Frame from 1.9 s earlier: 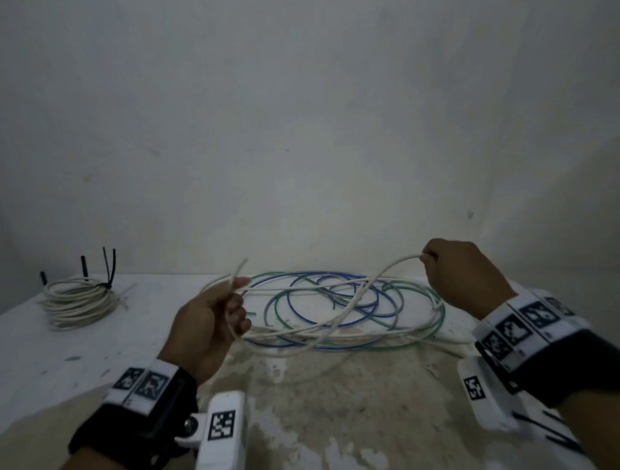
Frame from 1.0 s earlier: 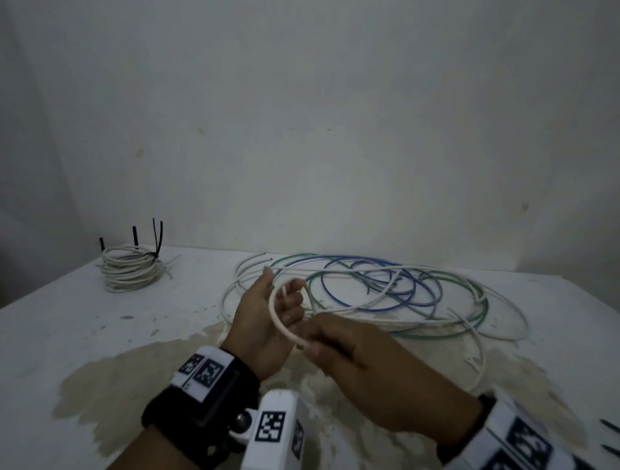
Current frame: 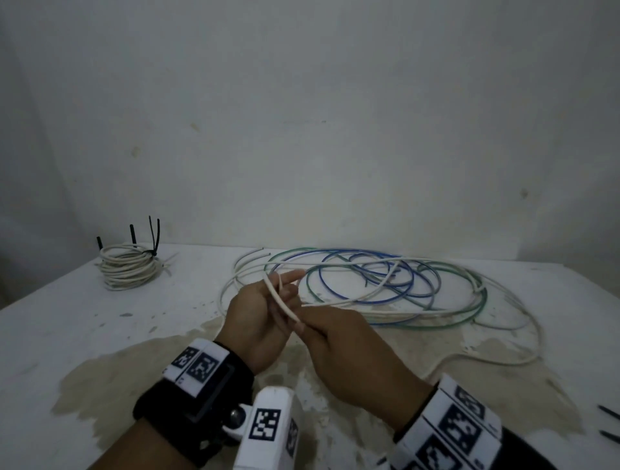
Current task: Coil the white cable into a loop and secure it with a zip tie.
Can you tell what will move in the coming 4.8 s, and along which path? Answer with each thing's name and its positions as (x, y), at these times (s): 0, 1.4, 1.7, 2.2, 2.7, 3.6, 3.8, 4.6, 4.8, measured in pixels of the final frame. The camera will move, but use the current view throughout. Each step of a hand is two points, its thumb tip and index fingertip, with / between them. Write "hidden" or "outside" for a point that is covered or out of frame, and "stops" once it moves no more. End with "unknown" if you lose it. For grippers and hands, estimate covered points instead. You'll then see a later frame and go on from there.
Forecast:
white cable: (287, 309) (280, 357) (287, 323) (273, 282) (280, 298) (299, 317) (304, 324) (333, 320) (366, 273)
left hand: (278, 271)/(305, 275) (235, 268)/(233, 281) (272, 300)/(257, 311) (261, 254)/(282, 283) (267, 252)/(272, 270) (301, 255)/(312, 274) (304, 247)/(313, 270) (313, 246)/(324, 268) (314, 268)/(319, 271)
right hand: (293, 318)/(286, 333) (354, 349)/(377, 368) (350, 265)/(375, 290) (286, 267)/(282, 286) (291, 317)/(288, 327) (305, 288)/(295, 280) (305, 297)/(300, 302) (343, 273)/(331, 294) (397, 236)/(388, 244)

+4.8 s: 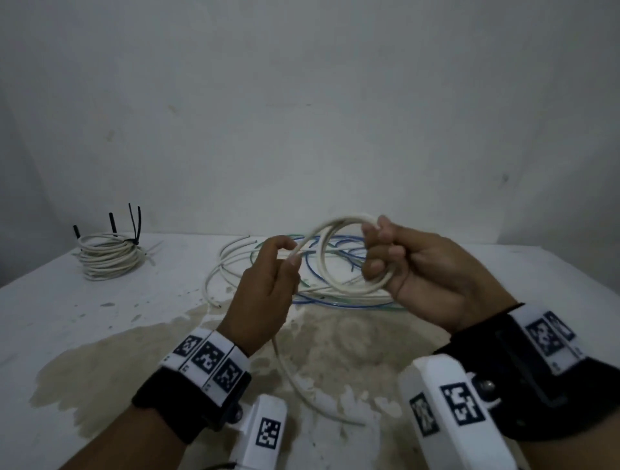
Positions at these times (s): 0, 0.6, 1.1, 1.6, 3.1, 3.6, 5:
white cable: (349, 254) (397, 251) (387, 271) (373, 292) (356, 312) (391, 311) (433, 353)
left hand: (297, 250)/(303, 253) (310, 332)/(320, 318) (336, 319)/(333, 326) (366, 272)/(369, 289) (353, 272)/(360, 289) (378, 270)/(390, 277) (411, 304)/(412, 324)
right hand: (379, 216)/(370, 224) (435, 237)/(422, 227) (411, 253)/(408, 248) (378, 271)/(367, 284) (371, 278)/(361, 264) (405, 272)/(385, 267) (594, 369)/outside

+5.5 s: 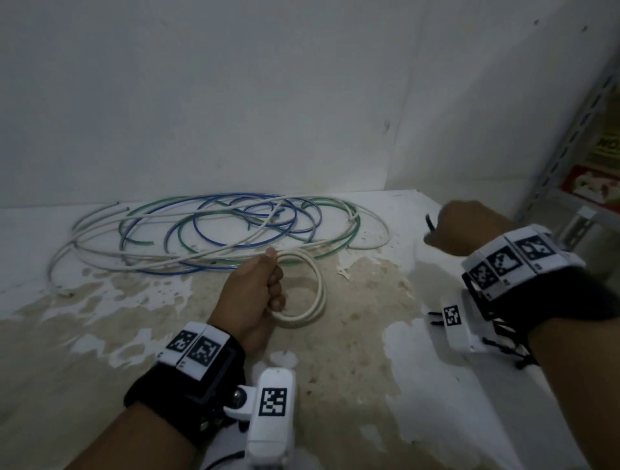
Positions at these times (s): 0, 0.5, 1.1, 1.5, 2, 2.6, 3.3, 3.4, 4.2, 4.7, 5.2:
white cable: (296, 287) (236, 261) (246, 267) (252, 291) (254, 292) (261, 292) (264, 293) (264, 293) (270, 294) (274, 291) (278, 294)
black zip tie: (430, 225) (257, 279) (227, 247) (230, 248) (241, 254) (263, 253) (269, 254) (270, 255) (274, 250) (278, 249) (284, 249)
left hand: (271, 248)/(268, 268) (198, 240)/(211, 233) (229, 244)/(248, 245) (232, 244)/(245, 238) (235, 244)/(247, 243) (250, 240)/(267, 236) (254, 245)/(270, 245) (252, 249)/(271, 242) (260, 247)/(273, 260) (266, 247)/(279, 258) (272, 252)/(282, 273)
right hand: (431, 237)/(451, 240) (278, 282)/(289, 298) (250, 258)/(235, 270) (249, 258)/(233, 254) (250, 251)/(247, 246) (276, 233)/(267, 214) (280, 240)/(268, 227) (279, 242)/(267, 231) (273, 230)/(270, 232) (275, 237)/(280, 249) (276, 243)/(286, 256)

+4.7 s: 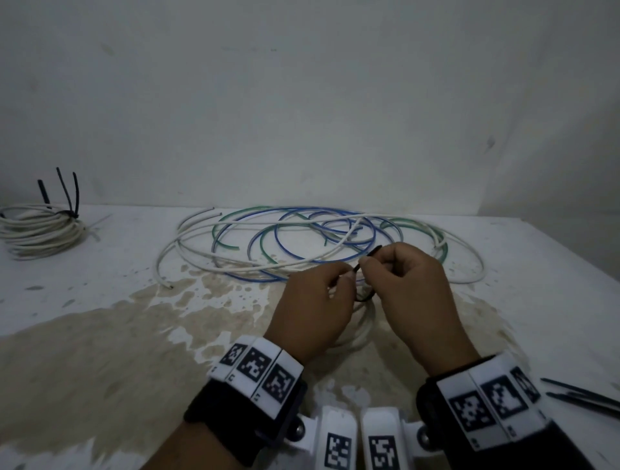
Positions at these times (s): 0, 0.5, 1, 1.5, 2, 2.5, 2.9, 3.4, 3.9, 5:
black zip tie: (363, 273) (370, 274) (367, 273) (364, 271) (355, 271) (359, 263) (350, 276) (354, 275) (383, 246) (346, 253)
left hand: (351, 270)/(362, 282) (357, 275)/(365, 299) (353, 273)/(363, 292) (354, 265)/(363, 262) (348, 268)/(351, 262) (354, 275)/(355, 270) (346, 275)/(349, 271) (345, 270)/(352, 266) (363, 274)/(363, 274) (336, 266)/(337, 269)
right hand: (362, 260)/(367, 274) (361, 267)/(371, 282) (356, 262)/(362, 281) (360, 258)/(353, 264) (355, 263)/(349, 264) (368, 255)/(358, 256) (350, 271)/(344, 268) (360, 269)/(349, 262) (377, 247)/(368, 248) (354, 267)/(354, 249)

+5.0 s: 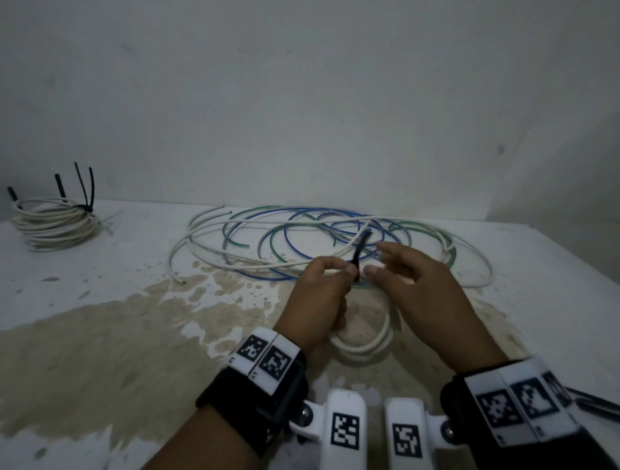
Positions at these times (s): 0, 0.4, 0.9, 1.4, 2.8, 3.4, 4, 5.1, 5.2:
white cable: (363, 312) (367, 290) (262, 291) (85, 305) (42, 200) (43, 205) (37, 203) (46, 200) (46, 200)
black zip tie: (358, 254) (347, 235) (220, 238) (72, 238) (38, 173) (52, 180) (42, 186) (40, 191) (40, 191)
left hand: (349, 266)/(349, 269) (339, 285)/(352, 285) (220, 264)/(230, 268) (55, 266)/(79, 261) (3, 227)/(8, 206) (10, 226)/(15, 209) (12, 226)/(15, 209) (54, 229)/(54, 214) (124, 238)/(127, 224)
right hand: (367, 267)/(367, 250) (381, 262)/(370, 269) (271, 269)/(270, 291) (70, 261)/(84, 245) (56, 195)/(58, 198) (54, 200)/(69, 207) (45, 207)/(56, 211) (201, 269)/(226, 284) (242, 282)/(269, 290)

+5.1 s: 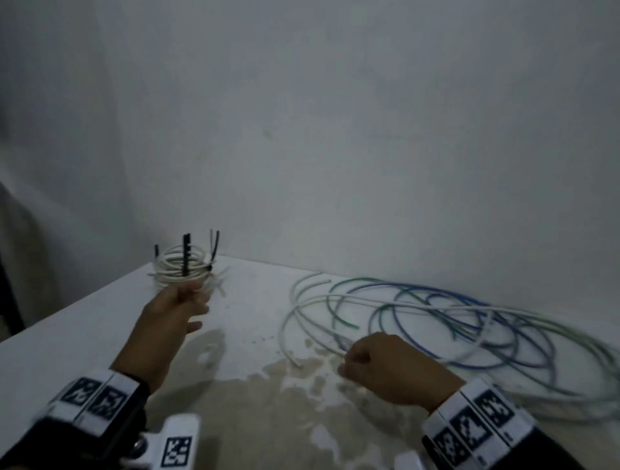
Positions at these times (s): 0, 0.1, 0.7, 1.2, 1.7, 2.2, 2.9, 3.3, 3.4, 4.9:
white cable: (436, 361) (436, 361) (436, 361) (436, 361) (432, 327) (487, 282) (521, 295) (576, 309) (567, 342) (457, 265)
left hand: (206, 301)/(211, 289) (266, 319)/(272, 306) (413, 368)/(406, 355) (406, 370)/(399, 351) (409, 350)/(403, 339) (404, 300)/(396, 306) (354, 313)/(357, 333) (357, 323)/(372, 334) (345, 327)/(364, 322) (366, 264)/(389, 266)
right hand: (338, 365)/(364, 387) (385, 390)/(424, 412) (545, 390)/(531, 391) (451, 368)/(439, 352) (473, 300)/(467, 291) (585, 278)/(576, 277) outside outside outside (544, 388)/(526, 394)

